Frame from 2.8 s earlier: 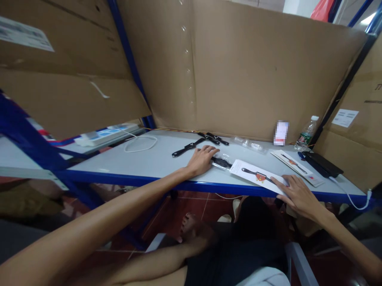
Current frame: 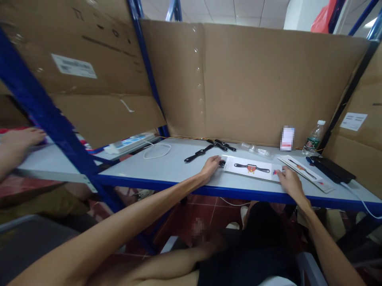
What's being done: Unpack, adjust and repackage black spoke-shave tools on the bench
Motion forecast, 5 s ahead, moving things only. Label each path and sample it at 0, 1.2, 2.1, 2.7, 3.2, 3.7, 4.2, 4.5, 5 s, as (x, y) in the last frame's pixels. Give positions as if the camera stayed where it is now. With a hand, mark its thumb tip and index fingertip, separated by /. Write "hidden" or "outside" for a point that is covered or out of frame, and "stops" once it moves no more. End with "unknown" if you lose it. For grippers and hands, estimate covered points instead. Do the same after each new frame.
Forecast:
white and yellow backing card: (252, 168) (253, 170) (253, 179) (167, 152) (165, 165) (170, 161) (178, 153) stops
black watch in clear blister: (222, 163) (251, 167) (252, 174) (164, 148) (167, 161) (172, 158) (179, 151) stops
left hand: (223, 157)/(225, 159) (223, 161)/(223, 157) (244, 193)/(245, 192) (138, 166)/(146, 164) (144, 178)/(156, 175) (144, 173)/(159, 160) (192, 162)/(189, 159) (202, 154)/(196, 154) (203, 154)/(198, 154)
right hand: (278, 170)/(279, 171) (263, 183)/(266, 191) (258, 200)/(256, 205) (273, 192)/(272, 198) (274, 199)/(273, 203) unknown

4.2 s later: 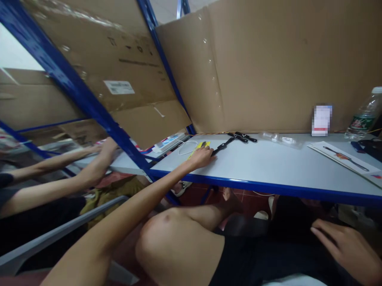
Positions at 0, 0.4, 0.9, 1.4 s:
left hand: (215, 156)/(213, 153) (224, 148)/(218, 148) (224, 147)/(220, 147) (226, 146)/(221, 146)
right hand: (308, 229)/(305, 232) (290, 165)/(293, 171) (280, 121)/(287, 123) (324, 123)/(331, 125)

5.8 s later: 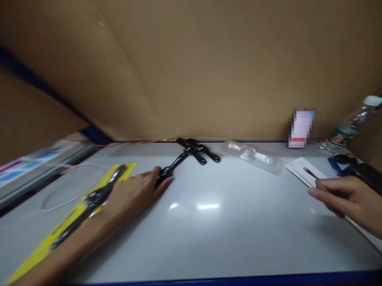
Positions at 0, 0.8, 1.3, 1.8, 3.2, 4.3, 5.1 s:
black watch: (167, 172) (161, 200) (225, 195) (241, 193) (241, 194) (239, 187) (222, 182)
clear plastic blister: (257, 156) (257, 156) (257, 156) (257, 156) (249, 166) (239, 186) (221, 177)
left hand: (171, 177)/(161, 178) (171, 205)/(159, 199) (227, 205)/(220, 193) (235, 204)/(238, 184) (193, 171)/(189, 158) (220, 187)/(226, 182) (203, 175)/(198, 172)
right hand: (307, 192)/(335, 211) (339, 281)/outside unknown

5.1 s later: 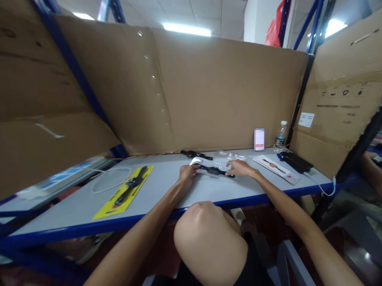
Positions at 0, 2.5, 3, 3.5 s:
black watch: (214, 170) (205, 171) (206, 173) (193, 165)
clear plastic blister: (213, 167) (206, 173) (206, 174) hidden
white and yellow backing card: (276, 168) (257, 197) (257, 199) (220, 178)
left hand: (202, 167)/(198, 166) (190, 162)/(189, 160) stops
right hand: (228, 175)/(229, 169) (269, 201)/(264, 185) (266, 201)/(260, 190) (229, 174)/(234, 169)

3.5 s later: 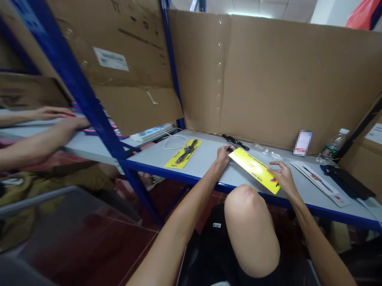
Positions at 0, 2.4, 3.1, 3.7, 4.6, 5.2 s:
black watch: (230, 149) hidden (238, 159) stops
white and yellow backing card: (255, 169) (289, 193) (286, 197) (283, 196) (280, 197) (278, 185)
right hand: (266, 169)/(269, 165) (328, 232)/(306, 203) (329, 230)/(302, 206) (325, 227)/(299, 202) (317, 233)/(297, 205) (283, 198)/(275, 184)

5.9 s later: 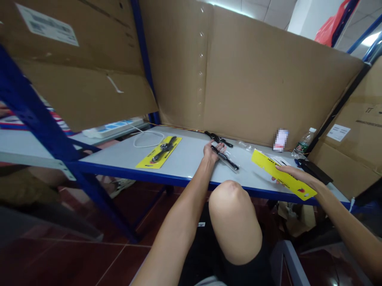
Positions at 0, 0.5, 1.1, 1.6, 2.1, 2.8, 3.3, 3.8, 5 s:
black watch: (223, 156) (223, 157) (223, 157) (222, 157) (223, 157) (223, 157) (223, 157) (221, 156) (211, 148)
clear plastic blister: (224, 159) (224, 159) (224, 159) (223, 160) (224, 160) (224, 159) (224, 159) (222, 158) (212, 150)
white and yellow backing card: (282, 174) (270, 187) (266, 185) (264, 189) (278, 178) (263, 178) (268, 184) (254, 178) (238, 160)
left hand: (213, 143)/(214, 140) (212, 143)/(214, 140) (213, 142)/(214, 141) (212, 143)/(214, 140) (213, 143)/(214, 140) (212, 143)/(214, 140) (211, 142)/(213, 140) (211, 143)/(213, 140) (196, 144)/(208, 139)
right hand: (276, 166)/(271, 175) (265, 193)/(263, 178) (261, 191)/(258, 179) (261, 194)/(258, 182) (272, 169)/(266, 180) (264, 183)/(262, 176) (262, 192)/(260, 177) (246, 183)/(252, 170) (263, 156)/(260, 158)

